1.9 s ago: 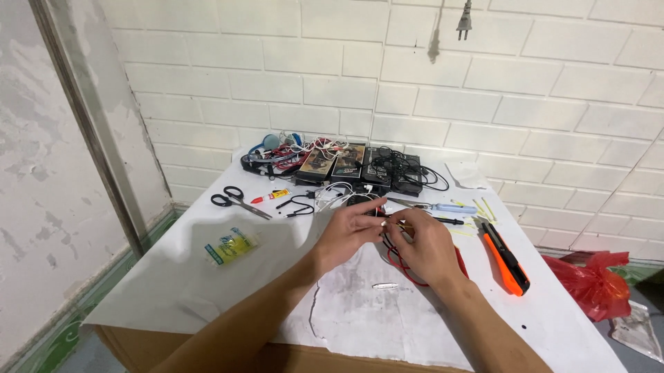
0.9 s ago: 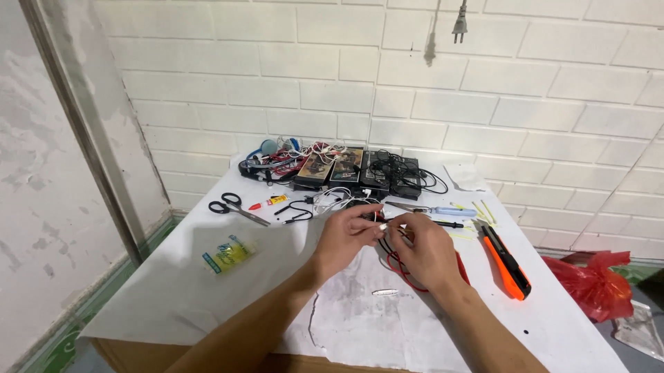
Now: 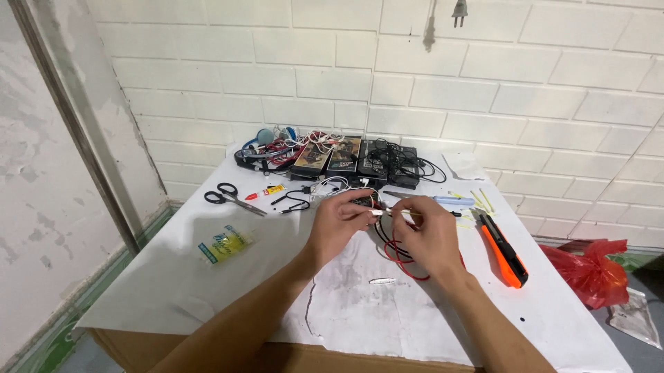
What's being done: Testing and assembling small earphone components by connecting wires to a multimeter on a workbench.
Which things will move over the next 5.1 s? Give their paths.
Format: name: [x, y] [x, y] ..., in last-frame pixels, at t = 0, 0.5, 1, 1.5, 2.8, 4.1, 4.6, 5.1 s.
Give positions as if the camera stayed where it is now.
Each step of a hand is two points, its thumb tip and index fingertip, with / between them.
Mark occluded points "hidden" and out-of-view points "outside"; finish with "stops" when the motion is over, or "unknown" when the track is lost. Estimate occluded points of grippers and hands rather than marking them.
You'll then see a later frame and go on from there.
right hand: [398, 215]/[394, 209] [396, 218]/[394, 214] [398, 216]/[395, 211] [392, 216]/[389, 211] [388, 218]/[388, 214] [401, 217]/[399, 214] [394, 218]/[390, 213] [403, 203]/[402, 218]

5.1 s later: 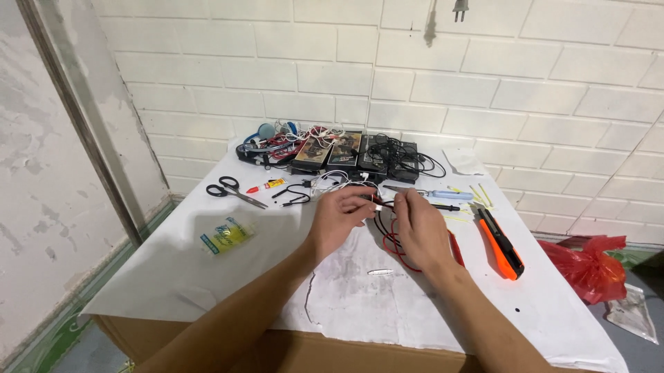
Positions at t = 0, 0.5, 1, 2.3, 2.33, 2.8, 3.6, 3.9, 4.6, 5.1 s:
small white plastic casing half: [375, 206] [374, 201] [374, 197] [372, 201] [371, 201] [372, 199] [373, 207] [374, 208] [368, 198] [365, 194]
yellow cotton swab: [400, 201] [402, 192] [394, 196] [392, 204] [392, 204] [391, 203] [395, 202] [393, 204] [390, 204] [386, 209]
left hand: [375, 209]/[375, 190] [367, 202]/[374, 194] [370, 203]/[374, 193] [375, 215]/[375, 185] [376, 214]/[375, 185] [376, 214]/[377, 187] [381, 222]/[377, 191] [381, 221]/[379, 190] [365, 210]/[370, 187] [365, 203]/[367, 179]
right hand: [401, 195]/[399, 211] [395, 198]/[399, 192] [389, 202]/[391, 192] [391, 205]/[383, 198] [391, 205]/[383, 198] [388, 206]/[385, 200] [395, 200]/[386, 194] [389, 202]/[383, 198] [383, 205]/[384, 213] [386, 212]/[377, 205]

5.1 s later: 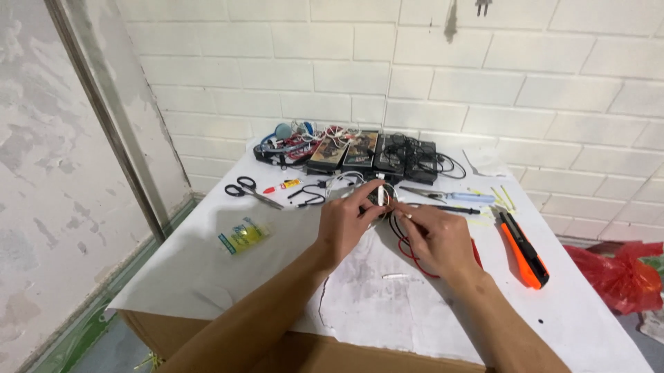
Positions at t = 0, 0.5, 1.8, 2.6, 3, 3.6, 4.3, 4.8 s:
small white plastic casing half: [381, 196] [385, 199] [384, 197] [385, 199] [387, 202] [384, 198] [390, 205] [390, 201]
yellow cotton swab: [402, 212] [402, 210] [403, 209] [404, 211] [411, 203] [403, 213] [415, 201] [436, 191]
left hand: [380, 204]/[383, 180] [383, 213]/[384, 184] [381, 207]/[387, 182] [386, 210]/[390, 186] [389, 217]/[391, 188] [379, 210]/[387, 185] [394, 216]/[394, 191] [396, 217]/[394, 189]
right hand: [401, 215]/[393, 208] [404, 215]/[395, 206] [403, 211]/[395, 208] [402, 211]/[395, 207] [408, 209]/[404, 206] [402, 215]/[393, 207] [410, 202]/[401, 198] [434, 194]/[426, 191]

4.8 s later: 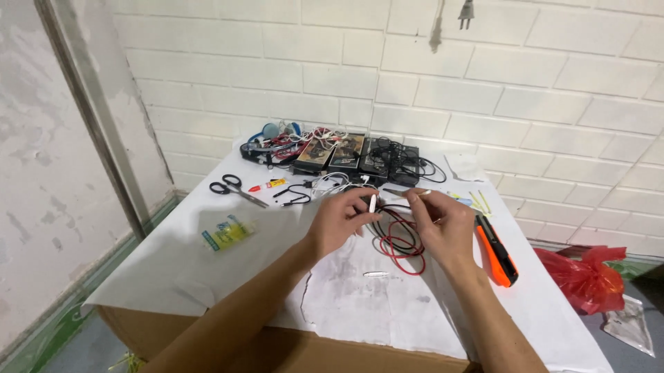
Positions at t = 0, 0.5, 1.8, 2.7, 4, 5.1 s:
small white plastic casing half: [372, 203] [364, 183] [363, 182] [359, 176] [367, 232] [363, 264]
yellow cotton swab: [415, 194] [371, 186] [366, 189] [393, 187] hidden [440, 233]
red and black test leads: [399, 239] [399, 239] [399, 239] [399, 239] [393, 242] [375, 232]
left hand: [377, 218]/[376, 191] [350, 186]/[373, 176] [351, 183]/[375, 172] [350, 178]/[370, 168] [363, 243]/[374, 229] [357, 222]/[344, 232]
right hand: [413, 197]/[405, 194] [376, 195]/[378, 183] [372, 201]/[366, 193] [402, 195]/[398, 193] [404, 231]/[401, 227] [355, 268]/[358, 266]

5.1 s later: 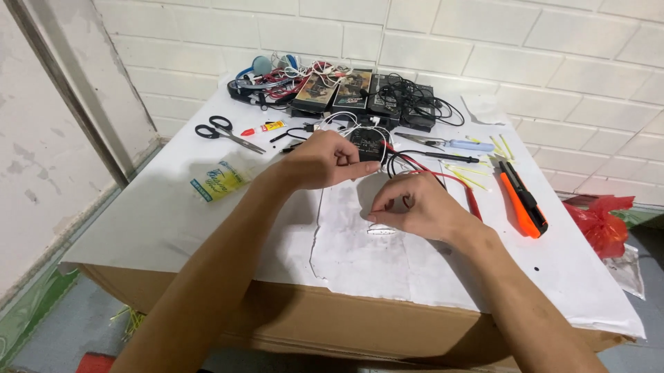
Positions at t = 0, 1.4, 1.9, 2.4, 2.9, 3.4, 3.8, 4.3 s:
left hand: [370, 169]/[354, 180] [371, 168]/[378, 174] [344, 119]/[355, 111] [314, 84]/[326, 134] [340, 172]/[351, 177] [358, 169]/[354, 174] [312, 97]/[314, 117] [374, 175]/[395, 181]
right hand: [368, 221]/[372, 219] [382, 218]/[395, 219] [387, 210]/[386, 208] [379, 227]/[381, 218] [419, 157]/[415, 156] [400, 183]/[382, 172] [517, 113]/[506, 114] [466, 144]/[463, 134]

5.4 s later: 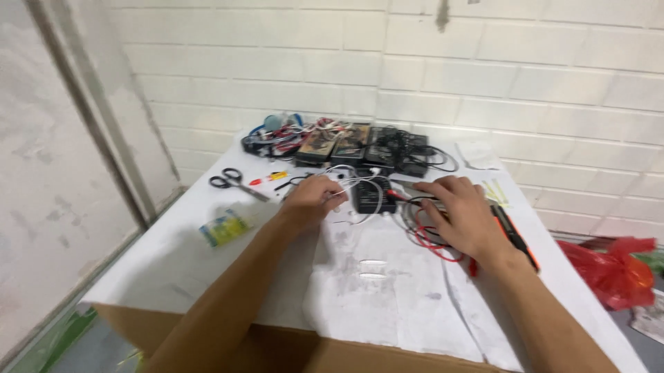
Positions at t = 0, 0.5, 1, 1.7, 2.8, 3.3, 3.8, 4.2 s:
white wired earphones: [345, 186] [339, 182] [345, 181] [348, 184] [349, 190] [351, 191] [355, 196] [355, 199]
red and black test leads: [431, 227] [439, 225] [413, 218] stops
left hand: [343, 200]/[344, 197] [335, 182]/[338, 171] [346, 227]/[355, 220] [356, 235]/[361, 233] [358, 240]/[362, 251] [366, 264]/[374, 248] [360, 270]/[361, 272] [356, 275]/[360, 273]
right hand: [426, 203]/[419, 187] [362, 198]/[368, 179] [373, 235]/[373, 230] [387, 242]/[391, 236] [396, 251]/[391, 251] [397, 267]/[388, 264] [392, 275]/[388, 271] [396, 276]/[389, 271]

